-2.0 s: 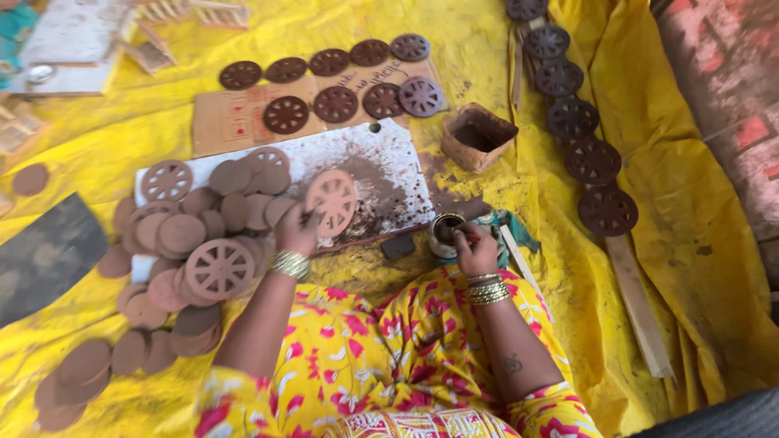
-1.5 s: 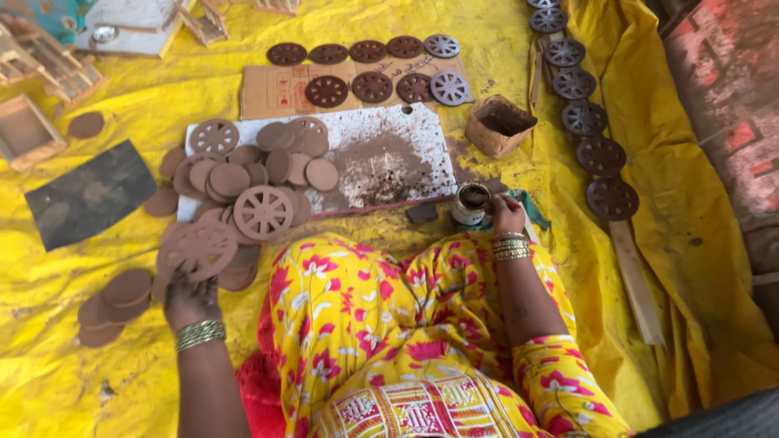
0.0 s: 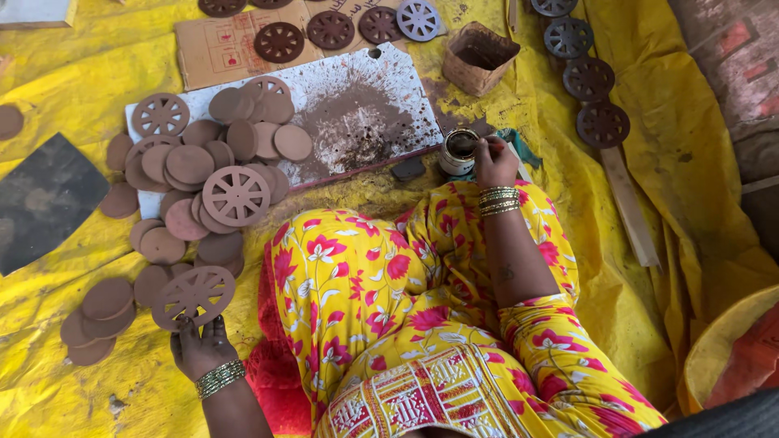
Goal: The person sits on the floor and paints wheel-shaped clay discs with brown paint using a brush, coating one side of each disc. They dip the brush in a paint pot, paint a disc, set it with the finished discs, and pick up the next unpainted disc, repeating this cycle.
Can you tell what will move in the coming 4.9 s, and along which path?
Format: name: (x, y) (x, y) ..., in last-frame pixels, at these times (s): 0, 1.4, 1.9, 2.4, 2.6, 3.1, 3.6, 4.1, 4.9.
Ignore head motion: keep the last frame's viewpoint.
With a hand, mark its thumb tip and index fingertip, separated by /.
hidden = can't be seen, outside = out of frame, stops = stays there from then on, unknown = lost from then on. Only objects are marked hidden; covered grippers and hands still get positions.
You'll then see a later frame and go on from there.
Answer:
light brown spoked clay wheel: (194, 298) (342, 130) (350, 134) (361, 137) (360, 137) (368, 133) (365, 136) stops
red-handled paintbrush: (483, 146) (489, 139) (482, 142) (479, 132) (438, 120) (416, 127) (419, 122) (408, 131) (412, 127)
left hand: (186, 321)/(177, 316) (334, 131)/(332, 126) (347, 134)/(342, 135) (352, 140)/(345, 127) (352, 139)/(341, 124) (361, 139)/(355, 125) (362, 145)/(353, 131) (360, 145)/(351, 130) (356, 150)/(348, 135)
right hand: (481, 137)/(483, 138) (500, 123)/(494, 128) (483, 135)/(482, 139) (506, 132)/(498, 130) (469, 130)/(456, 123) (422, 126)/(418, 120) (417, 119)/(412, 122) (414, 123)/(408, 127) (413, 124)/(408, 127)

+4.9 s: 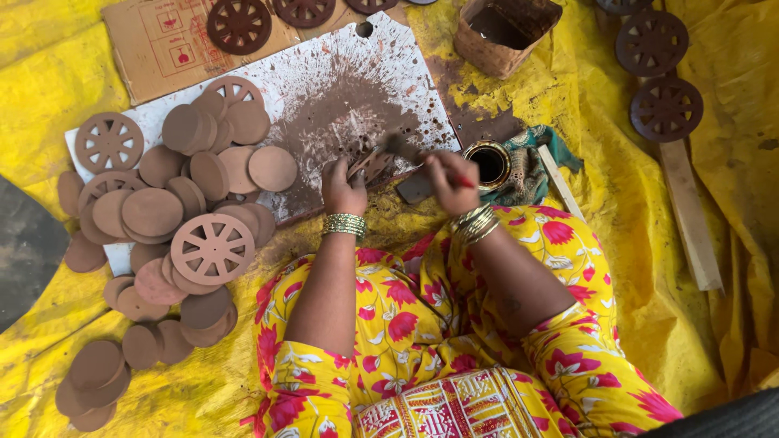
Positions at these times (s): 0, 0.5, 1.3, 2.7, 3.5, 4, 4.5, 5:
light brown spoked clay wheel: (368, 164) (361, 165) (359, 163) (344, 170) (357, 167) (352, 166) (350, 167) (357, 167)
red-handled paintbrush: (428, 162) (427, 168) (423, 165) (413, 178) (429, 166) (416, 176) (419, 167) (415, 172)
left hand: (358, 176)/(345, 158) (359, 173)/(345, 159) (352, 173)/(338, 159) (344, 182)/(333, 167) (348, 177)/(340, 166) (346, 177)/(337, 167) (350, 178)/(333, 166) (356, 175)/(347, 169)
right hand: (430, 159)/(422, 160) (428, 165)/(421, 162) (427, 161)/(418, 160) (415, 175)/(408, 174) (428, 162)/(421, 162) (420, 168)/(414, 168) (419, 163)/(414, 162) (415, 172)/(411, 173)

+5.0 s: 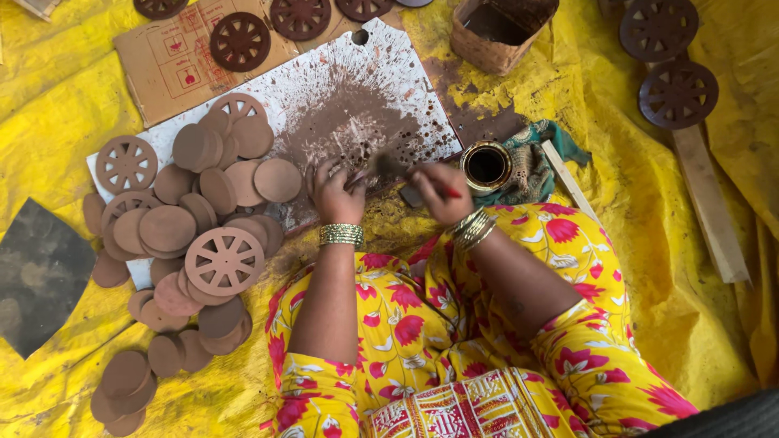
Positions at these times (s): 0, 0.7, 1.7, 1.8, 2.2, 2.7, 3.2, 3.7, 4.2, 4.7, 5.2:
red-handled paintbrush: (417, 176) (414, 183) (402, 194) (408, 186) (414, 180) (404, 193) (425, 174) (410, 186) (425, 175) (413, 185) (416, 189)
left hand: (361, 182)/(351, 176) (351, 191)/(346, 180) (348, 190)/(342, 180) (346, 187)/(342, 178) (354, 182)/(347, 176) (349, 185)/(343, 177) (344, 186)/(341, 176) (349, 186)/(342, 175) stops
right hand: (417, 177)/(413, 177) (410, 186)/(408, 188) (405, 198)/(400, 189) (406, 194)/(401, 187) (414, 187)/(410, 174) (408, 195)/(405, 188) (421, 176)/(419, 173) (409, 187)/(406, 183) (420, 176)/(420, 173) (417, 185)/(411, 186) (418, 186)/(414, 186)

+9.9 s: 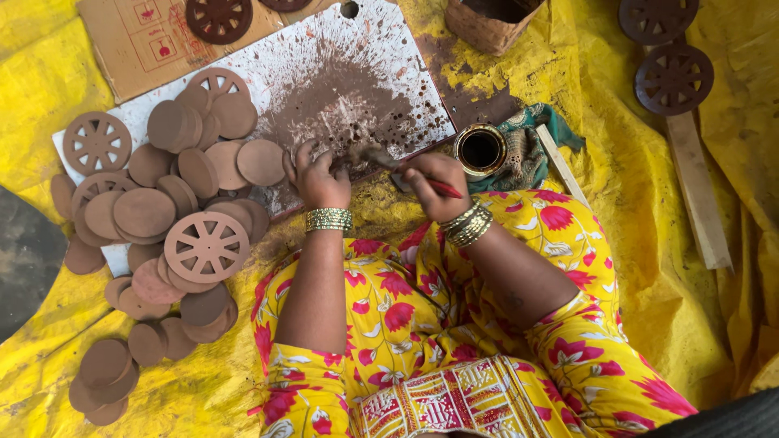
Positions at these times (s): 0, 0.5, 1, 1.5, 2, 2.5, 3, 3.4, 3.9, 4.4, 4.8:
red-handled paintbrush: (413, 174) (415, 165) (410, 176) (412, 172) (411, 169) (412, 175) (417, 163) (408, 175) (422, 161) (415, 167) (414, 169)

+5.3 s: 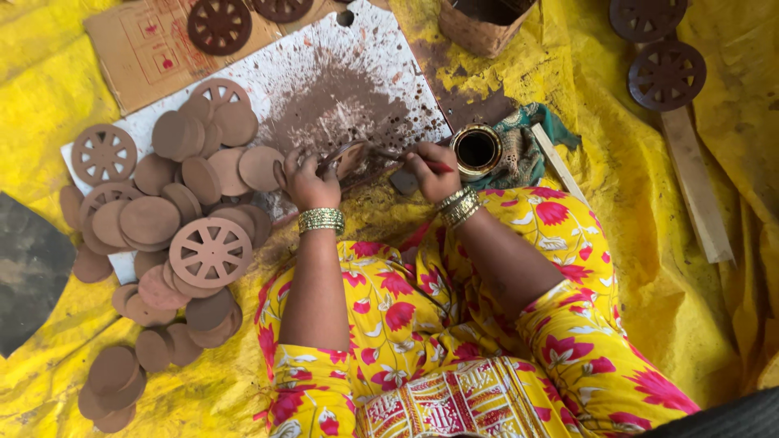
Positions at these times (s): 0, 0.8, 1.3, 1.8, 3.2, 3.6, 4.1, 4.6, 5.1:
light brown spoked clay wheel: (344, 162) (328, 160) (329, 160) (330, 162) (340, 159) (340, 161) (337, 168) (337, 151) (334, 146)
red-handled paintbrush: (413, 159) (499, 145) (514, 135) (507, 137) (530, 140) (533, 150) (509, 164) (442, 138) (382, 148)
left hand: (327, 170)/(321, 158) (313, 156)/(304, 156) (311, 160)/(307, 161) (314, 160)/(309, 166) (322, 162)/(318, 164) (328, 167)/(323, 164) (326, 179)/(319, 175) (322, 156)/(319, 148) (313, 150)/(309, 144)
right hand: (411, 156)/(405, 159) (499, 137)/(500, 136) (514, 130)/(511, 133) (505, 127)/(505, 132) (545, 121)/(534, 130) (549, 136)/(537, 142) (516, 146)/(510, 154) (471, 131)/(454, 137) (393, 153)/(385, 145)

